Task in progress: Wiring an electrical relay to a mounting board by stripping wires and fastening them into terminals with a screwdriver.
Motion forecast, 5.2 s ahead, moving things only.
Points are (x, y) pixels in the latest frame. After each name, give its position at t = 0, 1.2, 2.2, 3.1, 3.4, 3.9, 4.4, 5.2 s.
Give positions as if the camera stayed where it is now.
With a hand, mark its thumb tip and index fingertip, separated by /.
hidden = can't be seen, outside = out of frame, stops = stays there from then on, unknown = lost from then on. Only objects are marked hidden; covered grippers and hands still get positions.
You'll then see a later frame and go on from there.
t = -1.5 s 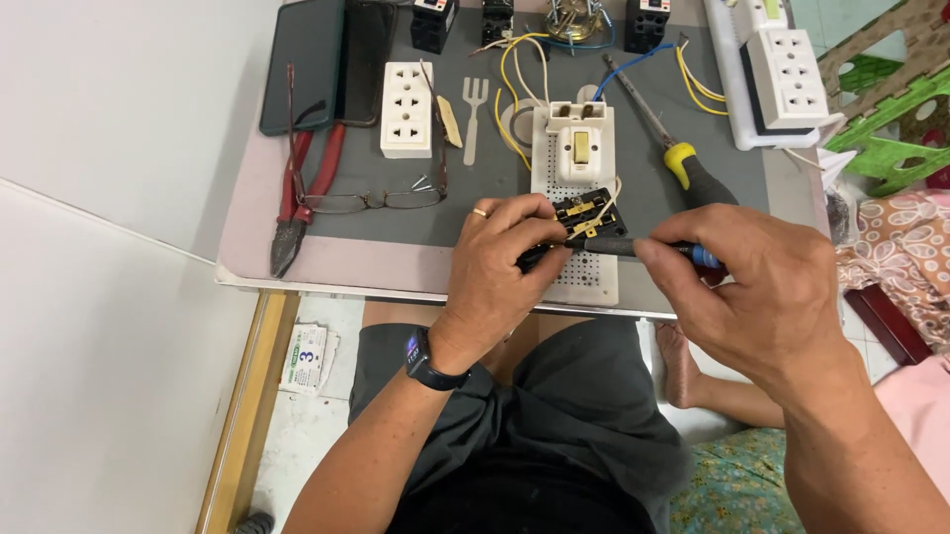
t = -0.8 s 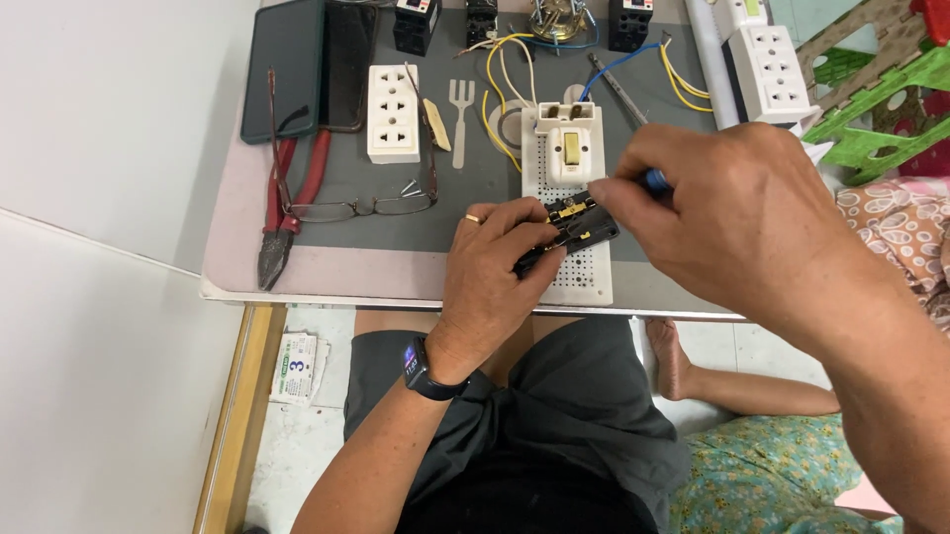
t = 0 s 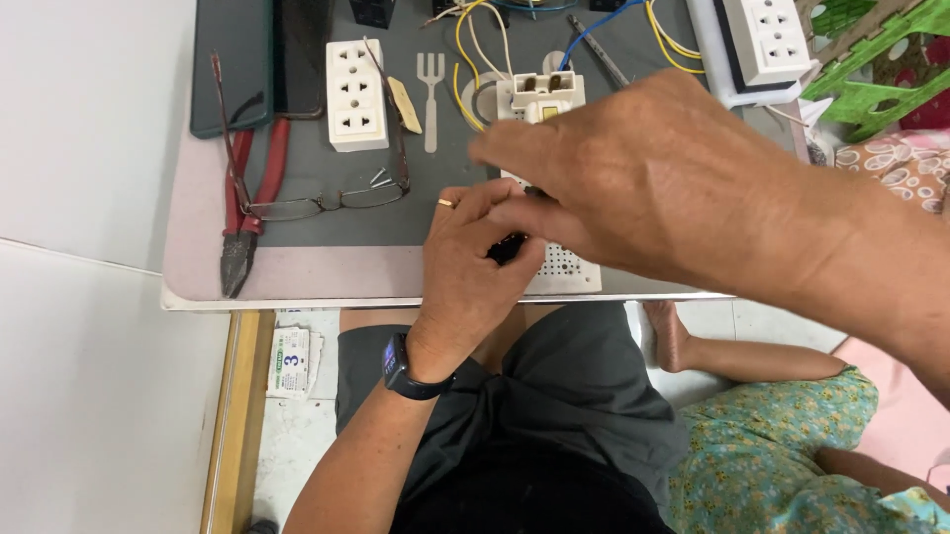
black socket base with brass terminals: (512, 245) (514, 241) (514, 239) (502, 241) (536, 222) (556, 232) (540, 235) (604, 201)
slim black screwdriver with blue cap: (536, 193) hidden hidden hidden (823, 188) (769, 207) (767, 195) (767, 195)
white perforated mounting board with switch: (546, 111) (546, 111) (546, 111) (546, 111) (546, 111) (546, 111) (546, 111) (476, 179)
short white wire: hidden hidden hidden hidden (570, 213) (565, 183) (561, 156) (632, 155)
left hand: (533, 240)/(536, 227) (540, 245)/(543, 236) (536, 245)/(541, 232) (534, 249)/(542, 231) (542, 265)/(540, 241) (591, 271)/(565, 221) (469, 140)/(467, 141) (393, 111)/(395, 141)
right hand: (520, 197)/(521, 182) (550, 208)/(595, 167) (536, 204)/(615, 159) (534, 207)/(589, 170) (758, 199)/(773, 152) (758, 229)/(758, 195) (851, 218)/(868, 191) (537, 276)/(538, 259)

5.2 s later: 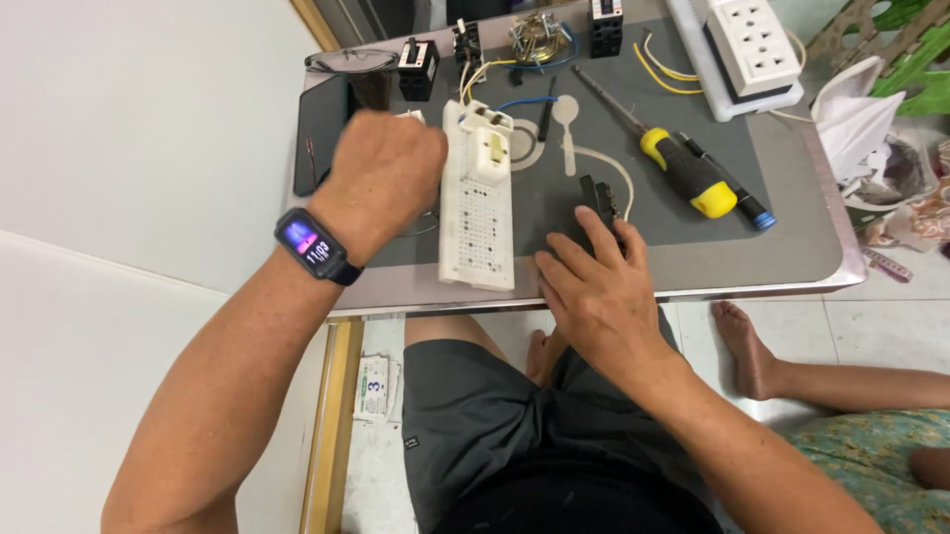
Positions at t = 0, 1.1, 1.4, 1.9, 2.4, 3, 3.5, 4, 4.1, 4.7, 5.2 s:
black socket base with brass terminals: (600, 208) (579, 225) stops
white perforated mounting board with switch: (478, 196) (565, 181) stops
yellow wire: (475, 74) (492, 63) (481, 17) (489, 194) (515, 399) (471, 325) (506, 374) (533, 278) (531, 245) (532, 208) (534, 221)
short white wire: (617, 166) (573, 182) (555, 184) stops
left hand: (420, 155)/(422, 176) (473, 82)/(456, 89) (468, 54)/(473, 70) (491, 225)/(485, 214) (507, 404)/(495, 405) (456, 334)/(449, 338) (493, 380)/(480, 382) (517, 287)/(528, 277) (516, 255)/(531, 256) (520, 211)/(529, 235) (530, 227)/(536, 247)
right hand: (537, 272)/(534, 255) (574, 256)/(584, 224) (623, 240)/(642, 189) (549, 273)/(544, 264) (538, 415)/(531, 386) (601, 381)/(594, 373) (541, 379)/(543, 386) (570, 273)/(564, 283) (568, 240)/(561, 246) (572, 202)/(559, 203) (574, 209)/(565, 210)

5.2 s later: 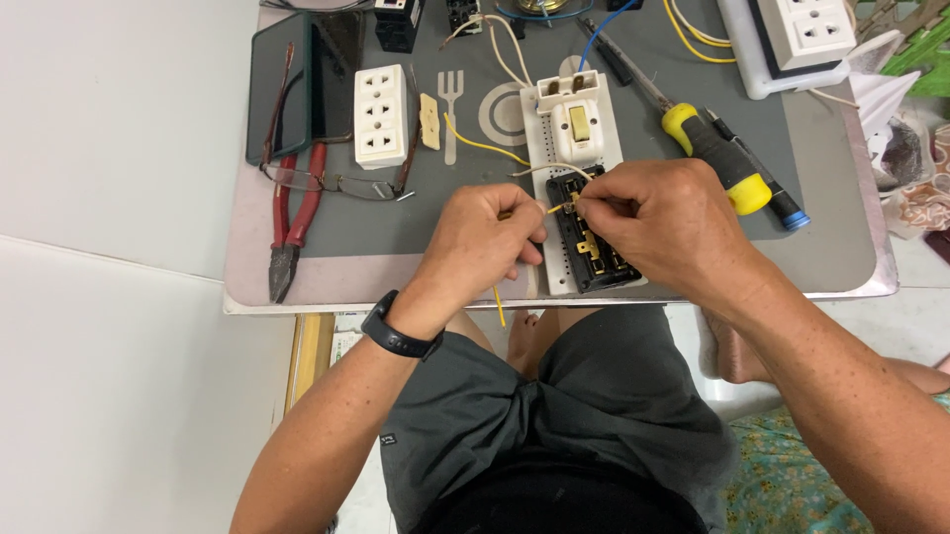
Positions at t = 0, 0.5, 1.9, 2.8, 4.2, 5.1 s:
black socket base with brass terminals: (588, 231) (578, 239) (588, 241) (604, 233) (568, 228) (568, 227)
slim black screwdriver with blue cap: (758, 172) (758, 172) (758, 172) (758, 172) (652, 184) (631, 163)
yellow wire: (549, 211) (543, 344) (560, 338) (559, 334) hidden hidden
short white wire: (566, 166) (566, 166) (566, 166) (566, 166) (569, 168) (585, 197)
left hand: (539, 212)/(544, 235) (554, 242)/(561, 253) (566, 255)/(559, 232) (566, 215)/(558, 239) (582, 250)/(559, 199) (576, 248)/(561, 200)
right hand: (593, 195)/(583, 196) (578, 204)/(573, 210) (567, 289)/(589, 243) (633, 279)/(667, 236) (654, 174)/(683, 170) (635, 130)/(656, 137)

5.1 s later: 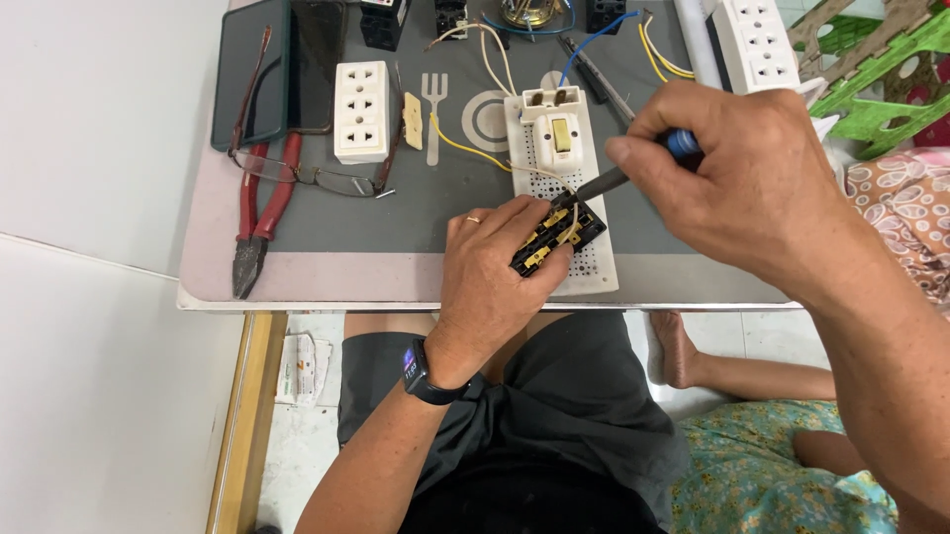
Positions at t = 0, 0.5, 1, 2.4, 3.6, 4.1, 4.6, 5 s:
black socket base with brass terminals: (557, 233) (556, 235) (557, 232) (553, 228) (565, 300) (620, 301) (639, 297) (638, 296)
slim black screwdriver with blue cap: (620, 174) (588, 172) (584, 152) (565, 141) (757, 218) stops
yellow wire: hidden hidden hidden hidden (538, 311) (561, 362) (616, 306) (645, 313)
short white wire: (573, 205) (575, 210) (576, 209) (572, 191) (542, 228) (596, 214) stops
left hand: (561, 254)/(547, 207) (561, 253)/(550, 206) (558, 249)/(547, 206) (556, 250)/(543, 204) (579, 356)/(524, 285) (542, 407)/(565, 404) (628, 336)/(639, 310) (641, 340)/(645, 324)
right hand: (626, 142)/(646, 150) (601, 151)/(613, 136) (560, 148)/(568, 108) (552, 132)/(585, 129) (595, 310)/(576, 270) (661, 305)/(635, 255) (676, 305)/(656, 252) (669, 308)/(658, 252)

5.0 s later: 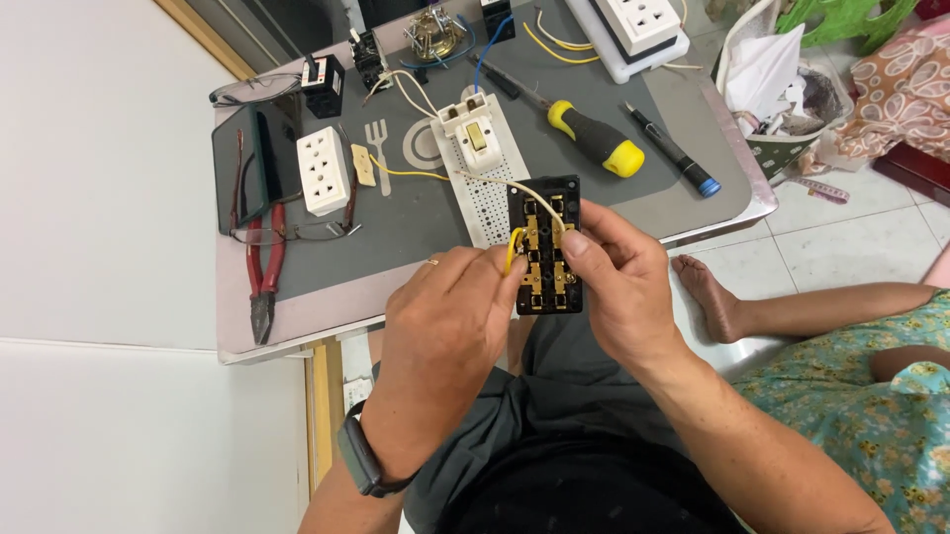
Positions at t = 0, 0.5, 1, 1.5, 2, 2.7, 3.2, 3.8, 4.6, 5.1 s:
black socket base with brass terminals: (546, 245) (552, 253) (547, 262) (549, 282) (549, 310) (558, 298) (492, 310) (484, 300) (471, 290) (481, 293)
yellow wire: (512, 248) (580, 240) (566, 253) (519, 284) (576, 310) (512, 313) hidden hidden hidden hidden
short white wire: (522, 187) (536, 179) (534, 198) (529, 223) (516, 248) (534, 229) (469, 264) (521, 255) (526, 312) (514, 313)
left hand: (519, 271)/(512, 256) (525, 281)/(512, 228) (514, 284)/(507, 246) (520, 288)/(521, 282) (516, 338)/(520, 290) (500, 353)/(500, 323) (510, 343)/(494, 281) (502, 335)/(483, 276) (488, 319)/(471, 272) (501, 328)/(470, 276)
right hand: (570, 246)/(553, 203) (584, 234)/(557, 212) (576, 247)/(562, 212) (560, 261)/(559, 211) (571, 290)/(538, 242) (584, 296)/(570, 225) (536, 287)/(536, 236) (544, 277)/(534, 218) (554, 326)/(553, 338) (535, 334)/(533, 343)

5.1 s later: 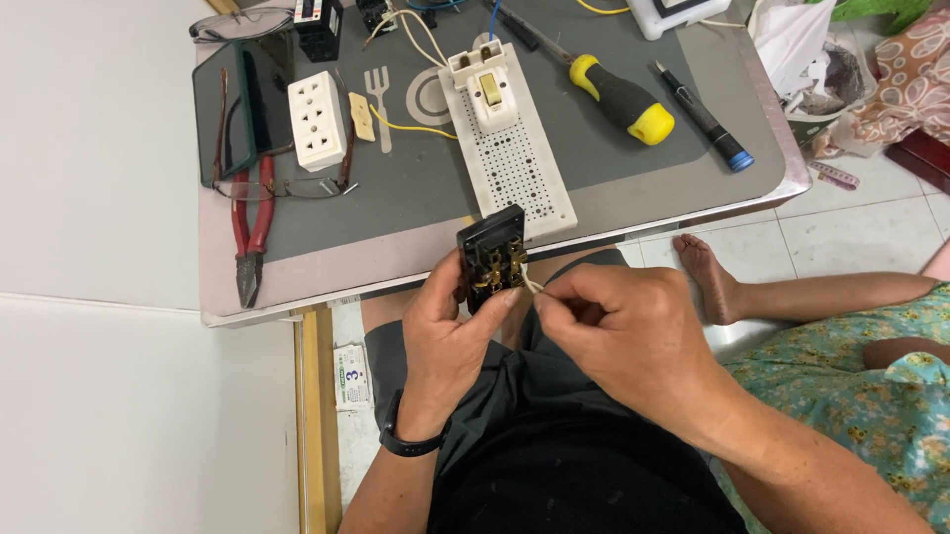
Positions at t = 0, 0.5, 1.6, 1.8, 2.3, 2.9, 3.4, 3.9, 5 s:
black socket base with brass terminals: (493, 261) (488, 266) (491, 297) (463, 299) (489, 302) (493, 306) (471, 308) (516, 280) (519, 210)
yellow wire: hidden hidden (596, 267) (517, 279) (548, 264) (542, 270) (536, 275) hidden (450, 169)
short white wire: (531, 283) (520, 275) (440, 314) (514, 282) (543, 290) (516, 321) (493, 317) (547, 298) (538, 211)
left hand: (512, 300)/(481, 243) (505, 304)/(484, 251) (458, 283)/(486, 247) (434, 295)/(457, 240) (455, 297)/(471, 250) (464, 307)/(467, 242) (451, 316)/(444, 252) (526, 331)/(470, 244) (520, 261)/(491, 148)
right hand: (554, 307)/(551, 317) (536, 282)/(529, 279) (508, 287)/(506, 298) (543, 270)/(544, 283) (572, 263)/(576, 266) (527, 327)/(524, 290) (521, 311)/(507, 304) (550, 338)/(533, 265) (547, 245)/(536, 218)

